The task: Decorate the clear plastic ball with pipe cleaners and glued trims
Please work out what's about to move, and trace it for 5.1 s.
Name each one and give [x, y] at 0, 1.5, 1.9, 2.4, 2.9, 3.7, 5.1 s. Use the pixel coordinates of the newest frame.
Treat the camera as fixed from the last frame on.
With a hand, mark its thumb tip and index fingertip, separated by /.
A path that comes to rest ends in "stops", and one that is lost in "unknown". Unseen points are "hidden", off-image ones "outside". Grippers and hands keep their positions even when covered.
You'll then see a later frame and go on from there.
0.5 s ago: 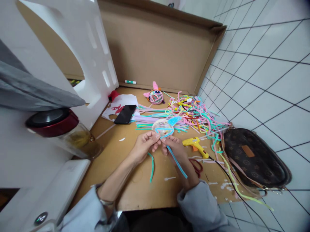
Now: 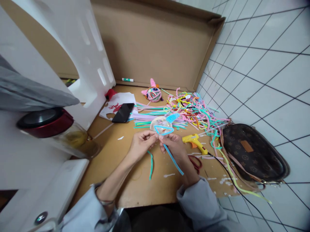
blue pipe cleaner: [162, 135] [160, 136] [160, 135] [160, 134] [160, 134] [160, 134] [164, 147]
left hand: [160, 136]/[158, 139] [160, 135]/[155, 141] [160, 134]/[155, 140] [162, 135]/[158, 141] [161, 136]/[158, 143] [157, 131]/[157, 135] [161, 143]/[157, 150]

